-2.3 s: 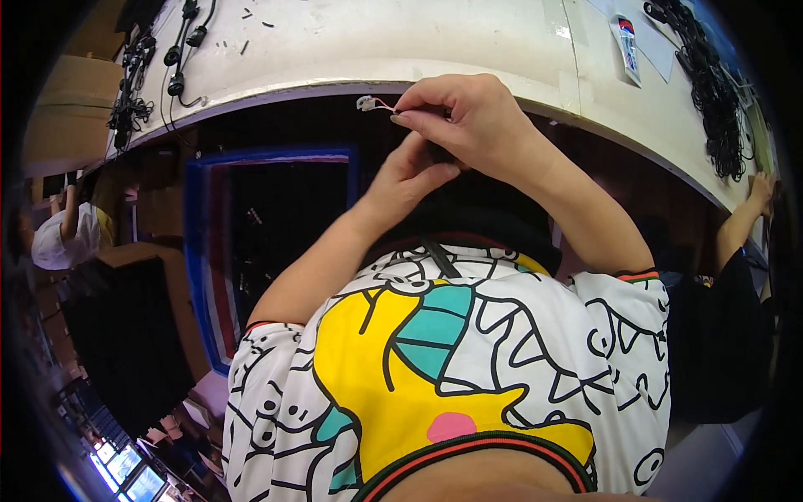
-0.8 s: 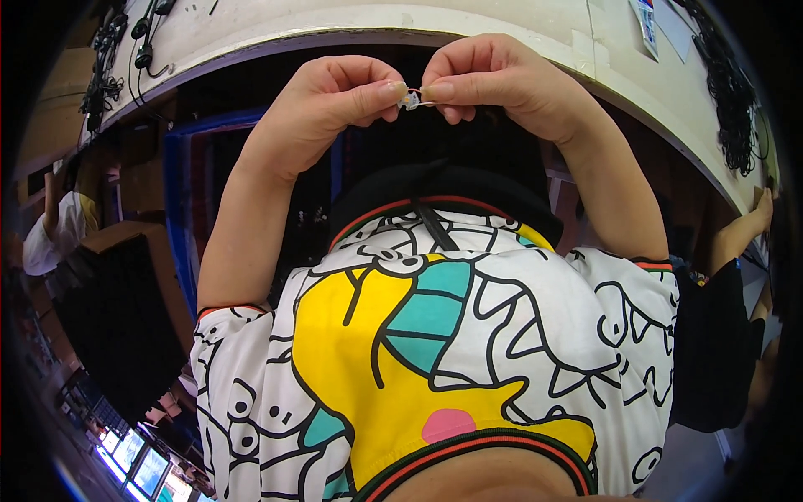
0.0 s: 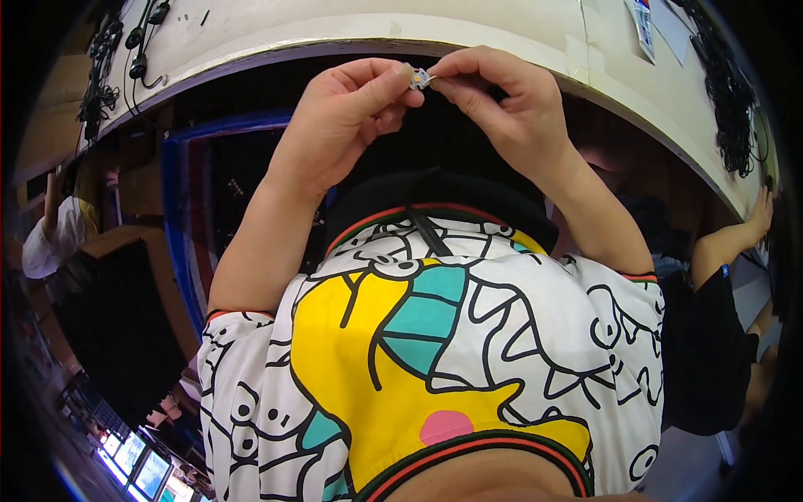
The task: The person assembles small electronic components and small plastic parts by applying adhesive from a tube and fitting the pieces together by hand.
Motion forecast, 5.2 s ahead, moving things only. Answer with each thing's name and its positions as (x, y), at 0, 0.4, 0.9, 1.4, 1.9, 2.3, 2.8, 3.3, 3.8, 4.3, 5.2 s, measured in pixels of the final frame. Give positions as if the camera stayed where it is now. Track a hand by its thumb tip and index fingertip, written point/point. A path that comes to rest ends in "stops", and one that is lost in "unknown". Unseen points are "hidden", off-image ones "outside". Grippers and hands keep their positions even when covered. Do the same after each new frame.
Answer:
black gooseneck lamp with wired LED: (420, 80) (424, 81) (416, 84) (424, 118) (322, 52) (260, 61) (315, 102) (317, 112) (319, 106) (333, 109) (340, 116)
white adhesive tube: (642, 28) (642, 28) (642, 28) (642, 28) (642, 28) (631, 31) (390, 122) (389, 138) (392, 134) (479, 126) (463, 150)
left hand: (400, 70)/(415, 80) (413, 81)/(419, 83) (393, 81)/(408, 88) (432, 138)/(424, 77) (365, 44)/(366, 44) (318, 63)/(306, 56) (365, 111)/(360, 86) (368, 124)/(363, 101) (371, 118)/(366, 96) (381, 118)/(383, 75) (375, 123)/(381, 93)
right hand: (448, 85)/(441, 72) (453, 98)/(452, 80) (441, 103)/(435, 93) (440, 58)/(431, 57) (474, 78)/(462, 61) outside/(641, 12) (374, 107)/(392, 97) (363, 115)/(390, 113) (366, 109)/(393, 107) (415, 57)/(427, 105) (380, 116)/(386, 135)

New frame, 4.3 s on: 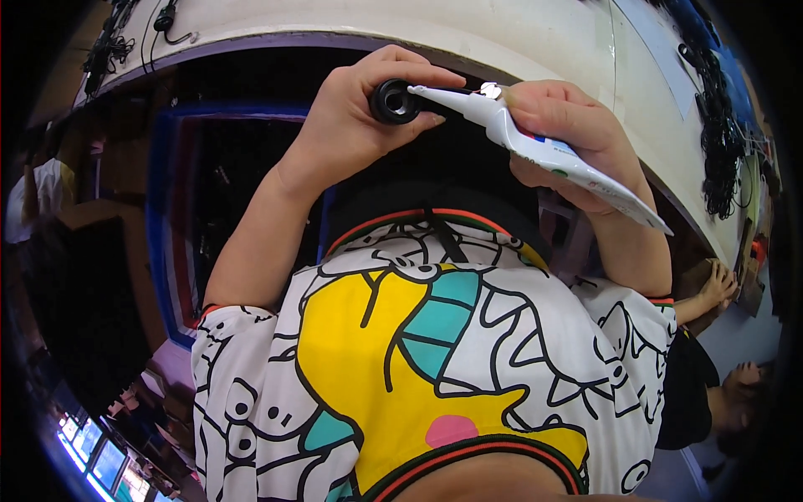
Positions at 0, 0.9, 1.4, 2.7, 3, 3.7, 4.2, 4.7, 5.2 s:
black gooseneck lamp with wired LED: (394, 102) (394, 110) (406, 62) (397, 37) (392, 62) (416, 97) (397, 97) (396, 90) (405, 100)
white adhesive tube: (546, 153) (527, 170) (611, 126) (656, 73) stops
left hand: (438, 122)/(454, 82) (425, 125)/(443, 98) (443, 97)/(443, 55) (424, 66)/(415, 6) (459, 93)/(452, 25) (454, 95)/(478, 82) (414, 94)/(436, 91) (412, 81)/(447, 76) (426, 96)/(453, 93)
right hand: (513, 80)/(508, 124) (467, 123)/(457, 141) (608, 65)/(584, 80) (403, 150)/(413, 152) (412, 149)/(411, 158) (421, 155)/(415, 159) (424, 151)/(421, 152) (431, 139)/(426, 135) (433, 144)/(428, 140)

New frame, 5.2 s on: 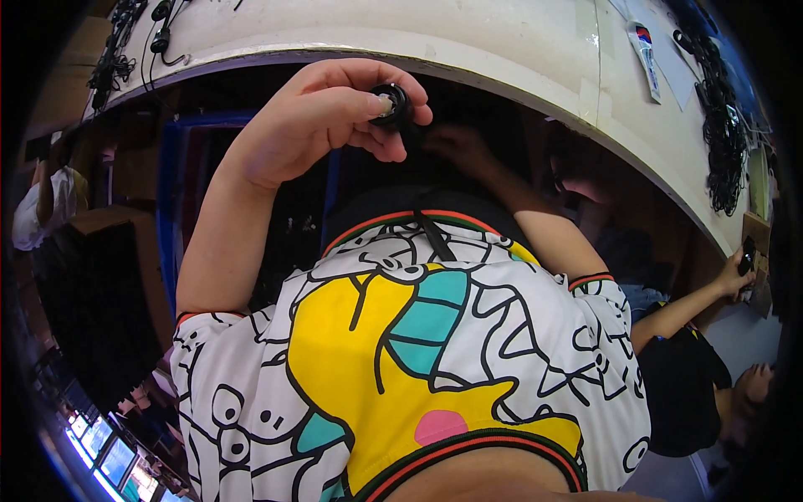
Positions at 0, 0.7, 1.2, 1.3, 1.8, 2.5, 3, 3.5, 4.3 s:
black gooseneck lamp with wired LED: (389, 105) (380, 81) (291, 60) (277, 58) (368, 31) (422, 35) (427, 46) (431, 68) (397, 71)
small clear lens: hidden hidden hidden outside outside outside (450, 15) (432, 61) (398, 62)
left hand: (384, 103)/(418, 96) (369, 77)/(402, 71) (254, 86)/(339, 43) (245, 94)/(319, 36) (376, 46)/(400, 31) (430, 51)/(445, 45) (434, 65)/(446, 53) (433, 94)/(448, 73) (406, 95)/(420, 72)
right hand: (427, 147)/(423, 143) (447, 189)/(446, 179) outside outside outside outside (466, 23)/(454, 5) (480, 38)/(465, 18) outside

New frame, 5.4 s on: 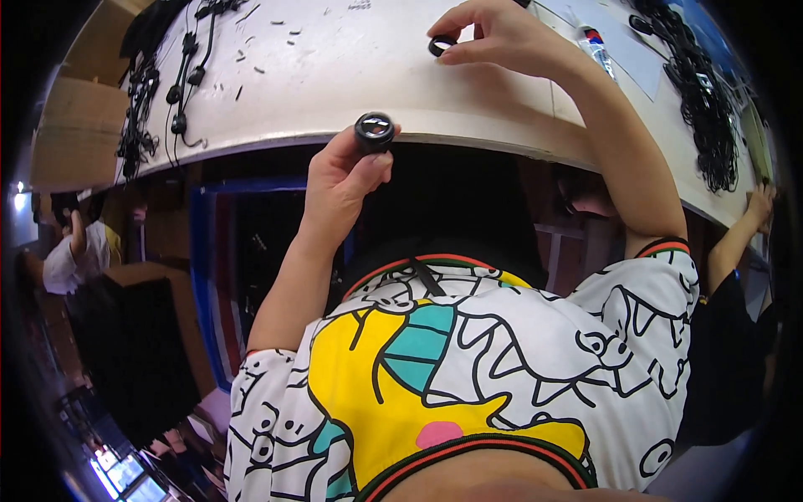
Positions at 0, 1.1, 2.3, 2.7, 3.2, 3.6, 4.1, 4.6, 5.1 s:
black gooseneck lamp with wired LED: (374, 132) (385, 166) (412, 160) (421, 168) (410, 162) (415, 147) (315, 91) (268, 99) outside
black plastic ring cap: (442, 45) (393, 156) (421, 152) (429, 162) (426, 150) (423, 140) (303, 78) (255, 94) outside
left hand: (387, 154)/(395, 131) (399, 200)/(403, 170) (419, 188)/(423, 164) (424, 198)/(428, 175) (423, 189)/(423, 162) (423, 173)/(424, 148) (346, 116)/(358, 114) (270, 99)/(302, 92) (243, 101)/(302, 59)
right hand: (449, 62)/(438, 41) (408, 184)/(394, 147) (433, 178)/(413, 135) (423, 194)/(445, 153) (403, 168)/(436, 141) (417, 173)/(438, 131) (411, 178)/(411, 122) (431, 224)/(434, 200) (573, 110)/(540, 83)

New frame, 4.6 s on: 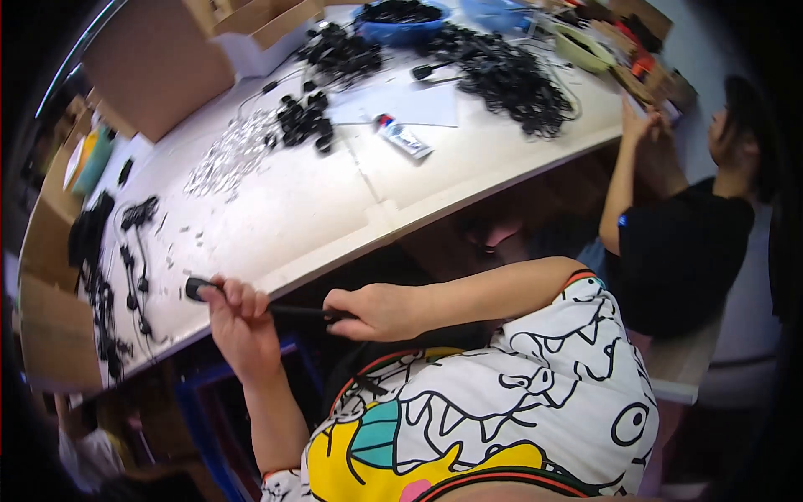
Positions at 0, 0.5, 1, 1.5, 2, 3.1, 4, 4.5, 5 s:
black gooseneck lamp with wired LED: (201, 290) (192, 144) hidden hidden hidden hidden hidden hidden hidden
black plastic ring cap: (192, 289) (182, 142) hidden hidden hidden hidden hidden hidden hidden
black gooseneck lamp with wired LED: (132, 301) (132, 301) (132, 301) (132, 301) (131, 308) (71, 321) (173, 360) (196, 320) (223, 304)
left hand: (202, 289)/(218, 279) (187, 294)/(211, 256) (221, 299)/(228, 280) (152, 312)/(148, 303) (129, 290)/(132, 292) (57, 310)/(59, 292) (179, 352)/(191, 341) (156, 348)/(176, 293) (200, 324)/(200, 286)
right hand: (341, 330)/(337, 313) (351, 209)/(337, 202) outside (442, 35)/(439, 33) (266, 253)/(261, 250) (262, 233)/(250, 229) (294, 306)/(281, 286) (314, 319)/(323, 330) (343, 309)/(333, 305)

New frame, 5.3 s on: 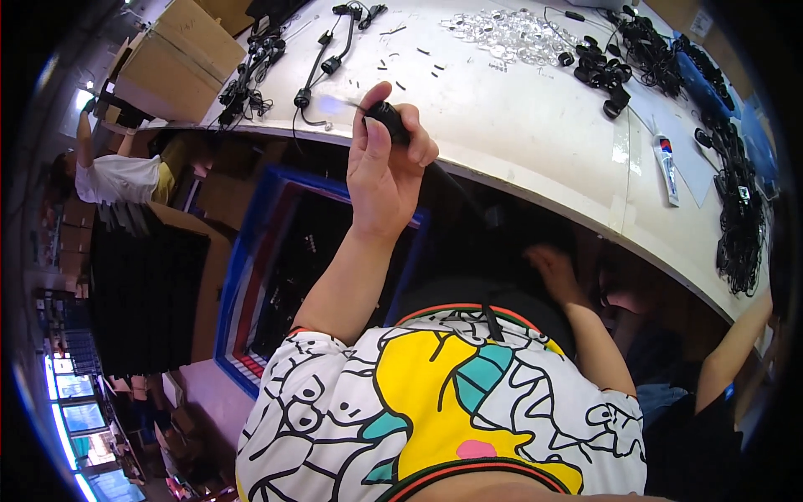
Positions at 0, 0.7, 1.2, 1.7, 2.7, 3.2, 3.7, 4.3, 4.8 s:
black gooseneck lamp with wired LED: (386, 122) (504, 226) (514, 229) (508, 228) (521, 233) (535, 259) (518, 219) (528, 226) (523, 229)
left hand: (367, 123)/(388, 84) (507, 242)/(520, 225) (526, 237)/(539, 213) (516, 240)/(524, 231) (521, 247)/(529, 227) (485, 222)/(482, 181) (501, 208)/(504, 209) (507, 223)/(510, 218) (510, 228)/(509, 226)
right hand: (530, 257)/(526, 256) (503, 222)/(501, 216) (527, 240)/(520, 214) (518, 230)/(520, 206) (520, 196)/(512, 191) (521, 211)/(514, 220) (532, 221)/(527, 228) (538, 212)/(531, 221) (530, 237)/(528, 230)

